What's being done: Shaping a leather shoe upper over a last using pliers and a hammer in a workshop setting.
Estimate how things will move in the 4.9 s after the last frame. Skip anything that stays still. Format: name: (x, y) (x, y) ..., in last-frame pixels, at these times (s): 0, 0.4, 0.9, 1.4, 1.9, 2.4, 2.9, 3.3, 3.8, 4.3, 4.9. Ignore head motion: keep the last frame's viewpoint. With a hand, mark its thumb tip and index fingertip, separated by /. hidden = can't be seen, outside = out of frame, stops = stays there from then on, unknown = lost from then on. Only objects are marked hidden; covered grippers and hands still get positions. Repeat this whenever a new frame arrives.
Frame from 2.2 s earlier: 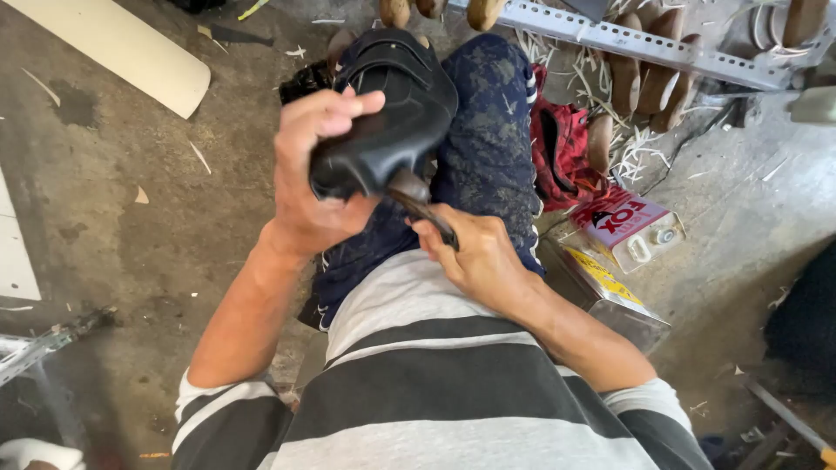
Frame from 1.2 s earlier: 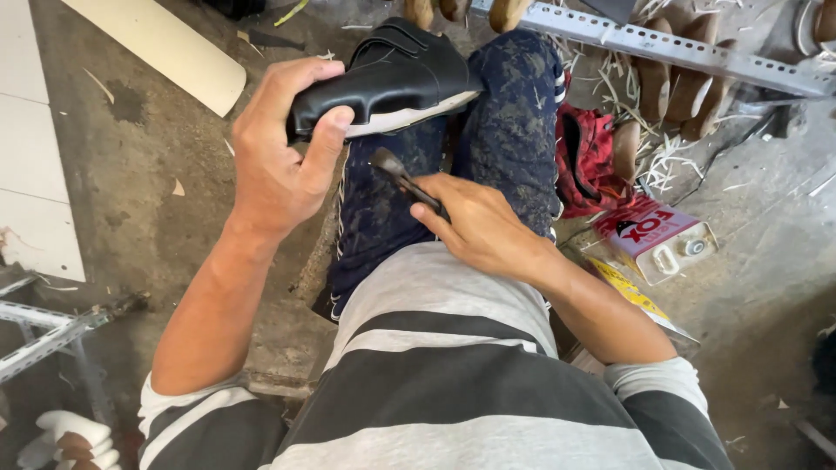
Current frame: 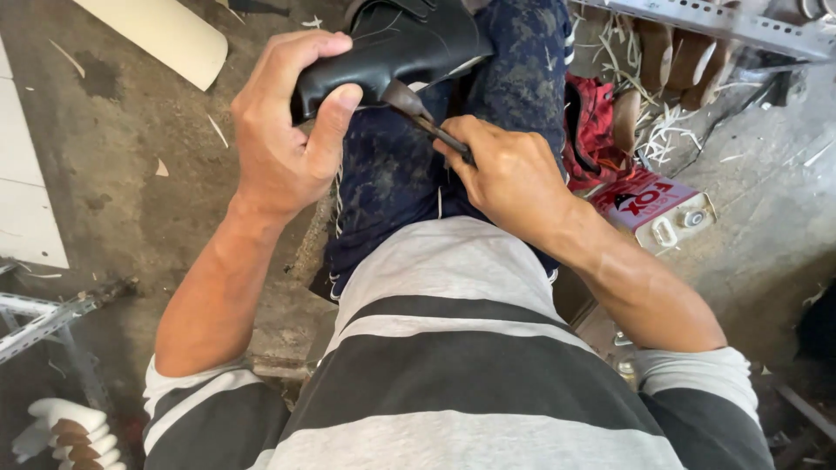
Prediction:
black leather shoe on a last: (395, 50) (389, 39) (401, 72) (402, 43) (411, 53) (410, 57) (410, 57) (411, 59) (410, 56) (448, 112) (440, 102)
metal lasting pliers with black handles: (426, 121) (422, 114) (447, 159) (438, 106) (430, 134) (428, 127) (418, 145) (415, 146) (512, 235) (522, 228) (522, 228)
cobbler's hammer with wooden handle: hidden hidden hidden hidden hidden hidden hidden hidden hidden outside (561, 109)
left hand: (350, 84)/(341, 45) (340, 67)/(334, 34) (394, 124)/(379, 84) (366, 68)/(349, 34) (375, 79)/(358, 50) (380, 87)/(350, 55) (382, 101)/(351, 71) (384, 103)/(353, 69) (366, 99)/(340, 64) (408, 84)/(387, 77) (404, 119)/(396, 76)
right hand: (442, 148)/(450, 135) (433, 129)/(433, 119) (454, 173)/(465, 175) (447, 131)/(452, 123) (432, 153)/(441, 162) (437, 151)/(439, 142) (431, 161)/(436, 149) (421, 162)/(437, 161) (524, 253)/(520, 201) outside (530, 127)/(511, 125)

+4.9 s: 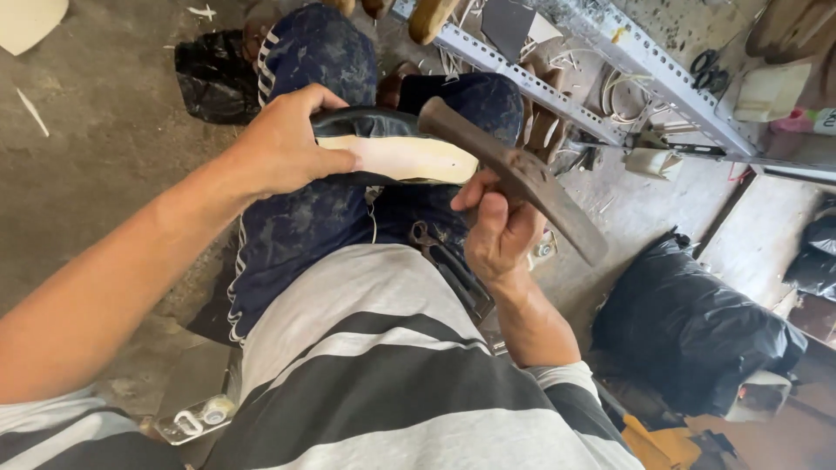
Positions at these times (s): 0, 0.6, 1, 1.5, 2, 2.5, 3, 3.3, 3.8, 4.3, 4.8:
black leather shoe on a last: (389, 148) (391, 144) (383, 145) (388, 143) (396, 91) (408, 123) (375, 142) (378, 139) (387, 132) stops
cobbler's hammer with wooden handle: (515, 180) (457, 169) (417, 159) (458, 147) (559, 191) (549, 209) (599, 164) (575, 107) (571, 167) (609, 166) (527, 156)
left hand: (354, 158)/(344, 114) (354, 158)/(341, 113) (356, 155)/(343, 117) (354, 158)/(342, 113) (425, 136)/(361, 59) (442, 184)/(425, 113) (407, 178)/(408, 158) (413, 175)/(410, 154) (438, 170)/(418, 131) (440, 170)/(421, 131) (438, 169)/(427, 138)
right hand: (494, 193)/(467, 184) (429, 178)/(432, 172) (386, 162)/(400, 148) (429, 150)/(423, 176) (542, 192)/(527, 211) (533, 210)/(526, 203) (573, 170)/(550, 187) (550, 120)/(550, 128) (549, 166)/(532, 151) (583, 160)/(565, 175) (503, 160)/(504, 134)

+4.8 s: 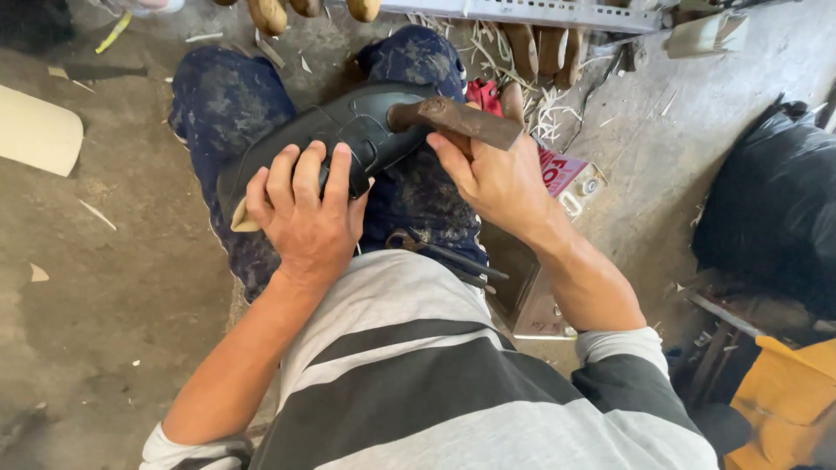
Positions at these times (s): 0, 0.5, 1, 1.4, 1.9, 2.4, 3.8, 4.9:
black leather shoe on a last: (327, 144) (324, 147) (342, 134) (337, 133) (325, 144) (292, 140) (317, 144) (335, 129)
cobbler's hammer with wooden handle: (456, 127) (435, 104) (449, 199) (468, 160) outside outside outside outside
left hand: (369, 174)/(342, 149) (373, 184)/(337, 146) (375, 167)/(332, 127) (378, 172)/(336, 136) (380, 235)/(379, 230) (219, 150)/(258, 94) (261, 127)/(323, 97) (355, 200)/(299, 143)
right hand: (435, 139)/(429, 108) (417, 124)/(451, 140) (429, 199)/(438, 194) (449, 159)/(453, 151) outside (513, 56)/(522, 21) (414, 112)/(422, 72) outside

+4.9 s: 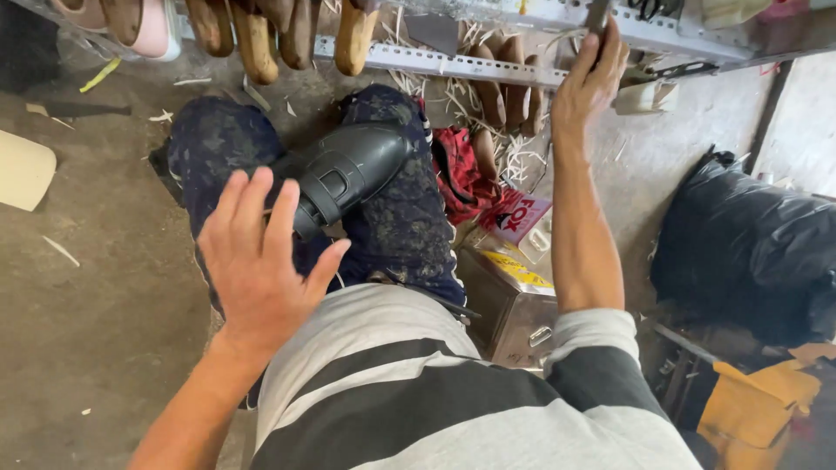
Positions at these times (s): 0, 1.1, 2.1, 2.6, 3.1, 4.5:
black leather shoe on a last: (327, 176) (327, 176) (342, 201) (347, 212) (404, 195) (347, 201)
metal lasting pliers with black handles: (425, 296) (425, 296) (438, 278) (447, 277) (462, 230) (419, 222)
cobbler's hammer with wooden handle: (597, 20) (609, 37) (576, 97) stops
left hand: (342, 241)/(290, 188) (367, 265)/(358, 258) (359, 187)/(345, 130) (347, 186)/(363, 142) (415, 211)/(426, 159) (319, 169)/(321, 177)
right hand: (595, 42)/(608, 18) (612, 21)/(605, 43) (457, 261)/(443, 270) (429, 283)/(439, 241) (493, 241)/(482, 207) (428, 245)/(432, 247)

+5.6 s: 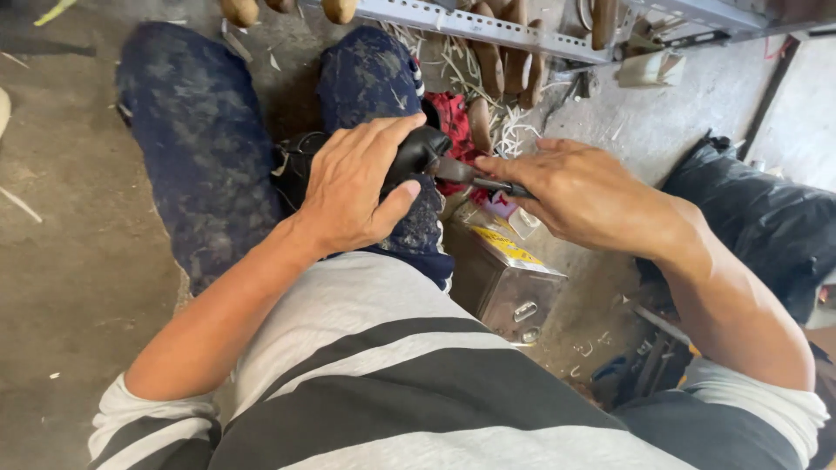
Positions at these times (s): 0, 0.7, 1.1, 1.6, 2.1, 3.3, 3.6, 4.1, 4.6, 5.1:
black leather shoe on a last: (385, 157) (342, 149) (382, 159) (369, 154) (371, 168) (355, 141) (377, 161) (356, 158) (364, 166) (348, 151)
metal lasting pliers with black handles: (477, 179) (429, 204) (466, 182) (466, 184) (455, 192) (435, 165) (454, 194) (425, 200) (451, 215) (424, 189)
left hand: (418, 185)/(421, 119) (356, 141)/(361, 81) (409, 177)/(413, 123) (400, 166)/(399, 115) (406, 179)/(407, 125) (356, 141)/(352, 138) (392, 177)/(390, 121) (378, 174)/(380, 115) (395, 182)/(407, 134) (376, 181)/(381, 107)
right hand: (516, 203)/(490, 169) (426, 225)/(416, 212) (508, 208)/(492, 159) (510, 201)/(485, 157) (513, 209)/(506, 208) (443, 189)/(438, 213) (462, 212)/(457, 226) (422, 226)/(422, 234) (458, 240)/(452, 237) (420, 219)/(426, 228)

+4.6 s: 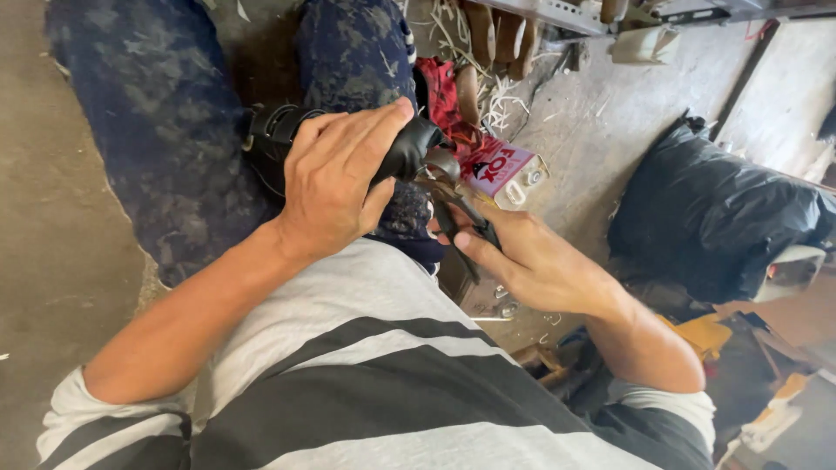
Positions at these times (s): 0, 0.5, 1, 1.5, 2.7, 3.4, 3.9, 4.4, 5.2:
black leather shoe on a last: (359, 146) (341, 128) (350, 141) (345, 128) (341, 120) (349, 140) (342, 119) (340, 147) (343, 134)
metal lasting pliers with black handles: (453, 202) (422, 172) (450, 193) (442, 176) (418, 169) (457, 200) (415, 168) (422, 205) (416, 209)
left hand: (393, 163)/(411, 112) (370, 161)/(381, 79) (386, 172)/(402, 104) (384, 165)/(402, 79) (365, 136)/(379, 87) (393, 153)/(384, 95) (363, 140)/(370, 70) (367, 173)/(383, 120) (350, 136)/(359, 94)
right hand: (462, 231)/(453, 225) (418, 205)/(423, 213) (465, 227)/(458, 191) (447, 211)/(449, 184) (429, 197)/(403, 178) (455, 226)/(466, 242) (407, 195)/(414, 173) (420, 226)/(423, 209) (422, 235)/(414, 204)

